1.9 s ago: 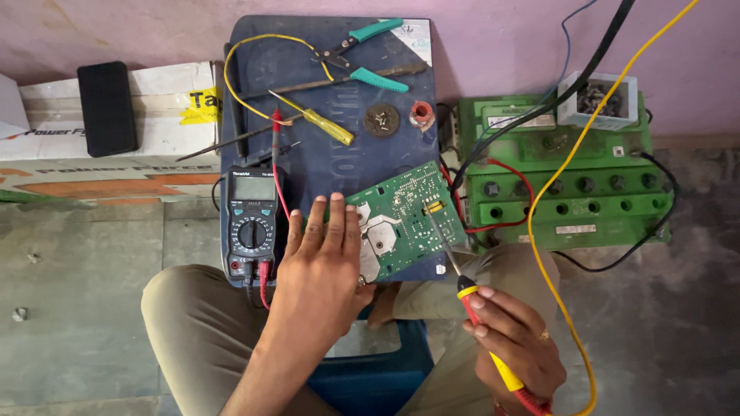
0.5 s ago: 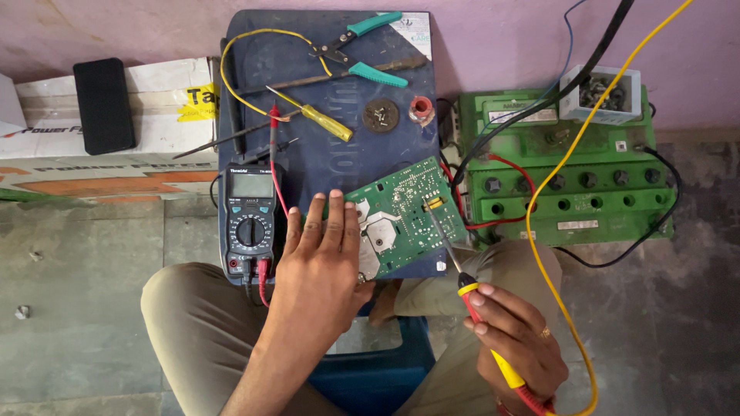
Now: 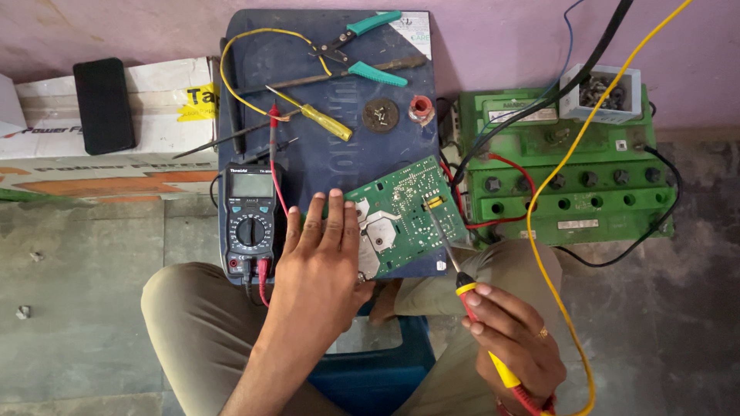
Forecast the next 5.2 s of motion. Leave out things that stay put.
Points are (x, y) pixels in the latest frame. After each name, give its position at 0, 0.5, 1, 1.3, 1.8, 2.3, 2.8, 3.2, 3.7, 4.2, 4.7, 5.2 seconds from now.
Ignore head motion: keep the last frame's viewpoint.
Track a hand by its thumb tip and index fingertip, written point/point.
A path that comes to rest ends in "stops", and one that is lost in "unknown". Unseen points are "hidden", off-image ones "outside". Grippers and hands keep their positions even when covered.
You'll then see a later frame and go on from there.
red and yellow soldering iron: (476, 313) (479, 314) (493, 313) (489, 311) (507, 307) (503, 304) stops
right hand: (462, 317)/(477, 318) (470, 320)/(482, 316) (491, 315)/(503, 323) (485, 311)/(498, 317) (492, 310)/(535, 313) (486, 309)/(527, 309) stops

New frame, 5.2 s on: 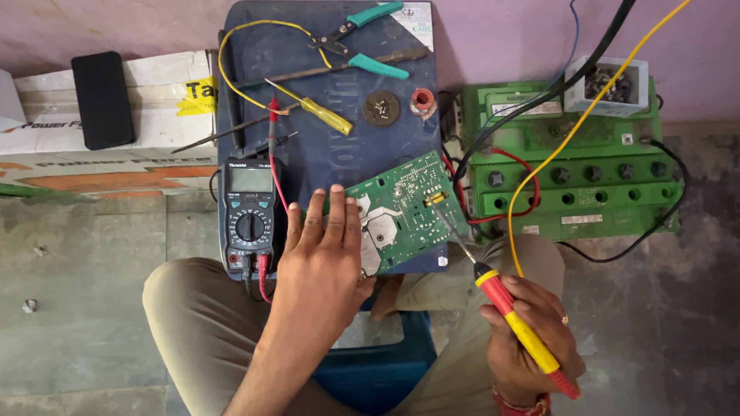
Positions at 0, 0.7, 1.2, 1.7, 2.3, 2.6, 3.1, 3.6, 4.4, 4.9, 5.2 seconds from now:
red and yellow soldering iron: (502, 300) (522, 298) (511, 292) (513, 291) (512, 290) (509, 290) (509, 290) (547, 287) (551, 284) (554, 290) (544, 289)
left hand: (363, 280)/(347, 202) (363, 281)/(348, 202) (362, 280)/(348, 203) (362, 280)/(348, 203) (362, 279)/(348, 204) (362, 280)/(348, 203) (363, 284)/(349, 204) (388, 284)/(356, 191) (388, 245)/(395, 197) (393, 260)/(422, 185) (392, 252)/(422, 184)
right hand: (485, 303)/(527, 303) (508, 301)/(547, 302) (494, 298)/(535, 298) (496, 292)/(538, 294) (495, 294)/(537, 293) (493, 295)/(534, 293) (493, 295)/(535, 294) (539, 298)/(573, 298) (543, 289)/(577, 296) (547, 296)/(579, 300) (535, 294)/(572, 298)

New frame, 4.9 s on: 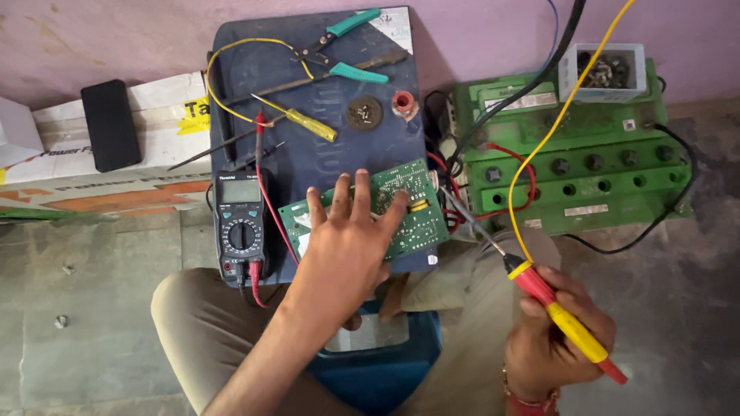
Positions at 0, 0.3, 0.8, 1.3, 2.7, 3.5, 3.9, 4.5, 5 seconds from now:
red and yellow soldering iron: (538, 288) (527, 288) (510, 287) (502, 297) (496, 294) (495, 293) (493, 292) (490, 291) (537, 280)
right hand: (530, 294)/(563, 297) (518, 293)/(557, 296) (497, 296)/(536, 291) (492, 302)/(529, 301) (483, 298)/(521, 296) (481, 297)/(521, 298) (477, 298)/(517, 296) (475, 296)/(514, 294) (544, 287)/(572, 289)

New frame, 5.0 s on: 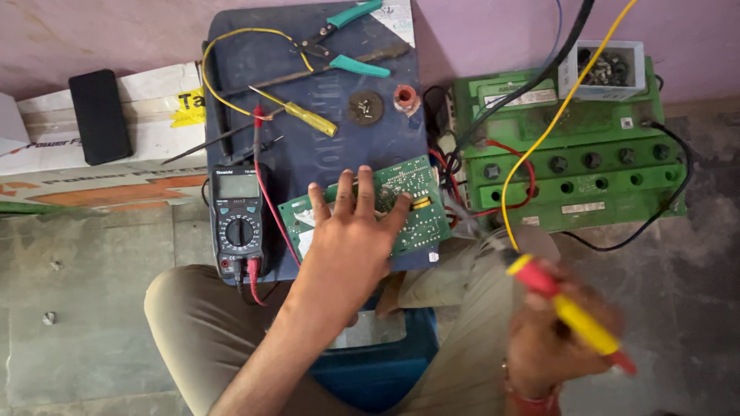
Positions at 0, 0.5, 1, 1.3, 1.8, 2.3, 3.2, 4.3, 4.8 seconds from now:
red and yellow soldering iron: (538, 278) (521, 163) (493, 165) stops
right hand: (545, 286)/(573, 287) (540, 155)/(528, 157) (511, 157)/(505, 155) stops

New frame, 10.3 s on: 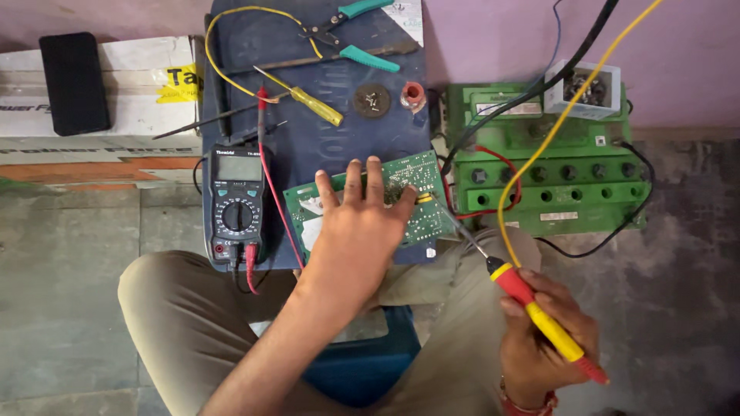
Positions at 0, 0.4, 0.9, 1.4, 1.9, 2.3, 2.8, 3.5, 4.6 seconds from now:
red and yellow soldering iron: (517, 290) (509, 289) (505, 287) (504, 285) (497, 290) (497, 290) (509, 292) (503, 284) (505, 285)
left hand: (381, 223)/(406, 183) (383, 223)/(405, 183) (380, 238)/(394, 189) (380, 239)/(393, 189) (379, 234)/(393, 187) (380, 226)/(390, 191) (380, 223)/(391, 192) (379, 232)/(391, 192) (378, 235)/(392, 192)
right hand: (507, 300)/(548, 299) (498, 300)/(539, 297) (492, 298)/(533, 292) (488, 296)/(530, 290) (480, 297)/(516, 294) (480, 296)/(518, 294) (492, 297)/(532, 296) (488, 293)/(530, 288) (490, 294)/(530, 289)

